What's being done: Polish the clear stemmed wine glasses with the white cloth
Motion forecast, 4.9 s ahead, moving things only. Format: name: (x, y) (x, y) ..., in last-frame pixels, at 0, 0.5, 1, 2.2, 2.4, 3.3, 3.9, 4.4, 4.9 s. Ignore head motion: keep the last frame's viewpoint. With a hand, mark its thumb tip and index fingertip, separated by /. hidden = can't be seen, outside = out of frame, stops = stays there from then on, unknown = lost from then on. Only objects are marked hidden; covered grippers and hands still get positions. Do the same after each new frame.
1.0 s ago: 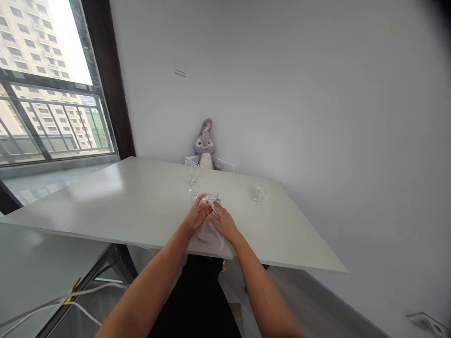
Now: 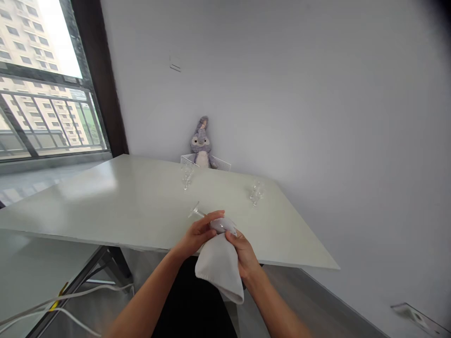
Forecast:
white cloth: (220, 263) (229, 257) (231, 271) (226, 236) (233, 233) (210, 276) (219, 312) (216, 260) (203, 269)
clear stemmed wine glass: (215, 222) (217, 221) (216, 227) (216, 240) (218, 239) (229, 232) (219, 241) (199, 232) (190, 215)
left hand: (216, 231)/(221, 215) (216, 229)/(222, 213) (215, 236)/(220, 219) (209, 242)/(208, 245) (211, 246)/(214, 242) (222, 255)/(227, 243) (222, 244)/(219, 225) (204, 226)/(194, 215) (202, 219)/(183, 205)
right hand: (224, 233)/(217, 226) (222, 234)/(215, 225) (222, 240)/(215, 231) (216, 255)/(211, 235) (223, 238)/(217, 234) (221, 241)/(219, 230) (219, 256)/(204, 256) (218, 254)/(219, 237) (205, 241)/(201, 232)

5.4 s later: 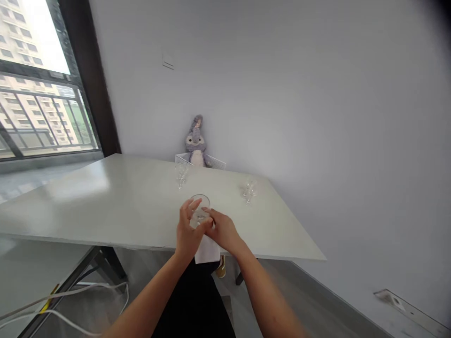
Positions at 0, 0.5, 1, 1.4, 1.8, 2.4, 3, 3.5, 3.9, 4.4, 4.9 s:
white cloth: (207, 250) (207, 250) (207, 250) (207, 250) (211, 237) (214, 235) (209, 237) (218, 231) (220, 224) (198, 214) (203, 206)
clear stemmed wine glass: (199, 212) (254, 200) stops
clear stemmed wine glass: (180, 176) (180, 176) (180, 176) (180, 176) (180, 176) (183, 174) (196, 193) (199, 196) (199, 195) (194, 192) (203, 191)
left hand: (209, 219)/(193, 201) (188, 211)/(181, 203) (187, 211)/(184, 206) (188, 212)/(185, 207) (172, 186)/(178, 186) (171, 175)/(179, 176) (192, 191)/(193, 185) (195, 193)/(196, 187) (193, 190)/(196, 187) (192, 190)/(194, 184) (197, 191)/(198, 182)
right hand: (204, 224)/(204, 213) (252, 206)/(253, 212) (252, 205)/(253, 209) (239, 209)/(239, 215) (215, 209)/(216, 210) (217, 208)/(217, 215) (208, 215)/(214, 222) (223, 207)/(226, 211) (237, 204)/(237, 208) (196, 203)/(200, 193) (207, 197)/(205, 192)

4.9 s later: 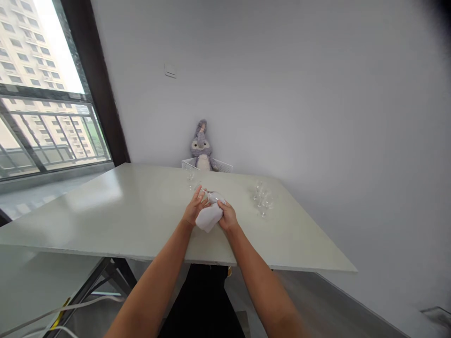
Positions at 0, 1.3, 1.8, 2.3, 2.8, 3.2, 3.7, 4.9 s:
white cloth: (209, 215) (207, 222) (209, 224) (210, 220) (210, 222) (208, 219) (229, 197) (220, 208)
clear stemmed wine glass: (210, 197) (211, 201) (208, 202) (210, 202) (210, 201) (208, 201) (200, 199) (214, 199)
left hand: (204, 196)/(204, 188) (203, 196)/(206, 192) (202, 197)/(202, 198) (205, 199)/(208, 194) (204, 197)/(206, 194) (200, 196)/(202, 198) (195, 196)/(195, 197) (206, 197)/(206, 197)
right hand: (215, 203)/(212, 198) (211, 205)/(210, 200) (211, 209)/(208, 201) (214, 205)/(211, 199) (213, 204)/(210, 199) (214, 211)/(206, 201) (220, 205)/(220, 192) (236, 197)/(216, 197)

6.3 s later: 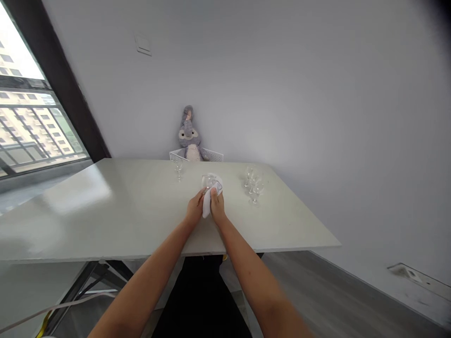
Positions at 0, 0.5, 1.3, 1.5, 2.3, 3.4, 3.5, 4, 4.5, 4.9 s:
white cloth: (210, 196) (206, 199) (196, 208) (195, 207) (191, 210) (201, 218) stops
clear stemmed wine glass: (210, 184) (202, 184) (189, 194) (182, 191) (173, 192) (188, 194) (194, 194) (262, 200) (266, 202) (267, 201)
left hand: (206, 197)/(206, 190) (201, 194)/(202, 189) (188, 187)/(195, 186) (192, 189)/(187, 185) (173, 187)/(174, 186) (191, 192)/(195, 187) (186, 189)/(198, 185) (212, 204)/(213, 204) stops
right hand: (215, 188)/(211, 184) (204, 194)/(205, 190) (195, 204)/(193, 204) (196, 205)/(196, 201) (192, 207)/(192, 203) (192, 206)/(196, 214) (194, 206)/(200, 212) (252, 207)/(252, 210) (262, 208)/(262, 214) (261, 207)/(262, 212)

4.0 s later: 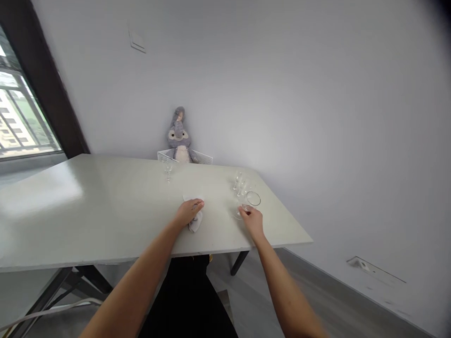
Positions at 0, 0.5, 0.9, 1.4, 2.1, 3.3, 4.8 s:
white cloth: (195, 218) (195, 218) (195, 218) (195, 218) (195, 218) (196, 211) (215, 190)
clear stemmed wine glass: (168, 170) (168, 170) (168, 170) (168, 170) (168, 170) (168, 170) (183, 189)
left hand: (203, 206)/(203, 205) (203, 206)/(203, 204) (202, 205)/(204, 204) (202, 205)/(204, 204) (201, 205)/(203, 204) (156, 175)/(162, 175) (180, 190)/(179, 183)
right hand: (240, 209)/(240, 211) (248, 210)/(248, 215) (248, 208)/(248, 213) (248, 205)/(247, 209) (220, 211)/(224, 201) (197, 200)/(195, 199) (212, 190)/(213, 189)

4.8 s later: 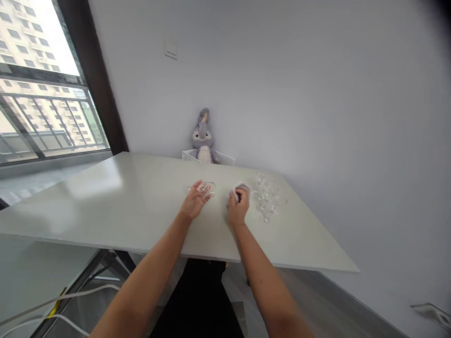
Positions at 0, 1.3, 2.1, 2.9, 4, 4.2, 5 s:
white cloth: (237, 195) (210, 216) (205, 225) (218, 219) (232, 200) (230, 206) (220, 206)
clear stemmed wine glass: (204, 189) (209, 195) (208, 199) (218, 199) (226, 204) (226, 204) (222, 189)
left hand: (201, 190)/(200, 182) (210, 194)/(212, 186) (206, 190)/(211, 193) (212, 199)/(215, 194) (221, 208)/(221, 204) (220, 208)/(220, 204) (214, 200)/(218, 202)
right hand: (233, 193)/(234, 192) (214, 200)/(210, 195) (208, 209)/(206, 203) (220, 208)/(216, 200) (232, 191)/(228, 198) (240, 190)/(235, 196) (217, 197)/(217, 192)

